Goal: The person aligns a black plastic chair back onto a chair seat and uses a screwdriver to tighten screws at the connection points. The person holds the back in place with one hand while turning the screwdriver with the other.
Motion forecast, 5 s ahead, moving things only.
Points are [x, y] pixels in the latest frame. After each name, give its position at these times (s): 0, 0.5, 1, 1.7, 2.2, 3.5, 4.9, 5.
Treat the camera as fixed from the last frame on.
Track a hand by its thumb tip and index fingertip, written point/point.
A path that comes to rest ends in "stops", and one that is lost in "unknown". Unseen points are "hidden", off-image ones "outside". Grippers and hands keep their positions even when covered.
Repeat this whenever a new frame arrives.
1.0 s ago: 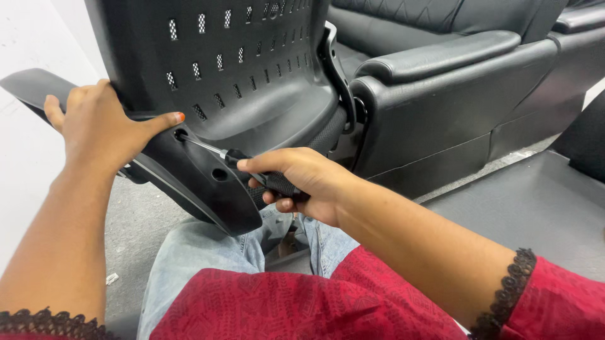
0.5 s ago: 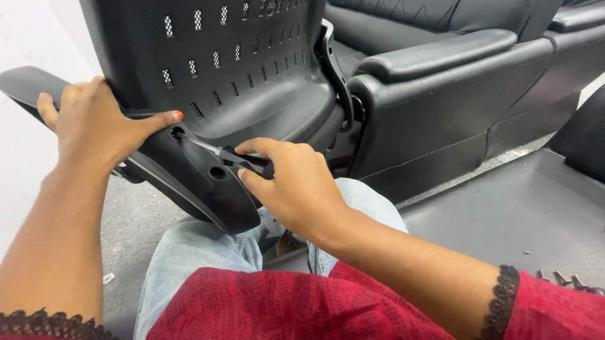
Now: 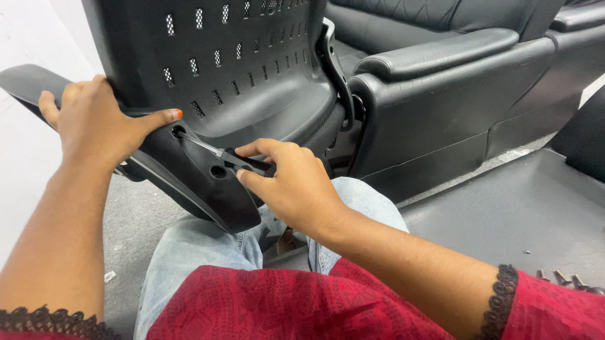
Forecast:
black-handled screwdriver with textured grip: [243, 162] [244, 164] [242, 170] [241, 168] [239, 171] [223, 175] [278, 186] [282, 185]
left hand: [180, 122]/[136, 99] [181, 122]/[134, 100] [182, 122]/[135, 100] [183, 120]/[130, 97] [184, 120]/[130, 97] [182, 120]/[128, 98] [175, 125]/[105, 82] [176, 123]/[101, 83]
right hand: [242, 176]/[241, 151] [239, 172]/[240, 154] [250, 160]/[244, 170] [240, 178]/[240, 156] [237, 184]/[240, 162] [221, 184]/[229, 172] [282, 191]/[280, 178] [287, 193]/[285, 180]

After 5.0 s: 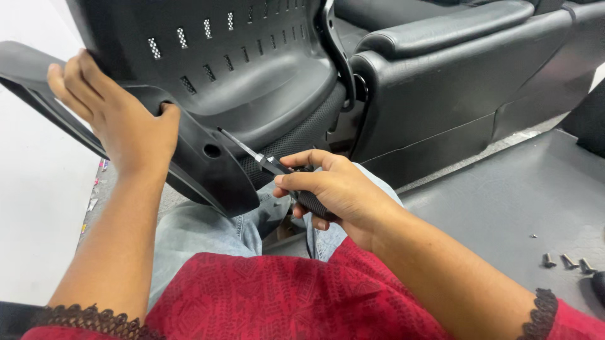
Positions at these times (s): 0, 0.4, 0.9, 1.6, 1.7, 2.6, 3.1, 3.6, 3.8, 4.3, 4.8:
black-handled screwdriver with textured grip: [279, 171] [313, 176] [415, 191] [557, 239] [565, 244] [547, 230] [487, 206] [402, 169] [344, 152] [245, 139] [228, 140]
small dark metal screw: [548, 261] [548, 261] [548, 261] [548, 261] [548, 261] hidden hidden [381, 179] [317, 158] [222, 155] hidden
left hand: [169, 105]/[87, 60] [184, 124]/[123, 68] [370, 158]/[370, 112] [501, 232]/[509, 222] [509, 245]/[518, 232] [512, 262]/[515, 233] [472, 237]/[471, 207] [387, 200]/[380, 174] [312, 176]/[310, 165] [193, 134]/[169, 150] [194, 139]/[197, 143]
right hand: [284, 179]/[282, 165] [320, 182]/[317, 168] [432, 181]/[413, 181] [533, 242]/[542, 242] [540, 250]/[551, 254] [529, 234]/[528, 239] [471, 213]/[470, 214] [386, 182]/[384, 181] [327, 173]/[327, 166] [230, 157]/[228, 154] [220, 163]/[220, 156]

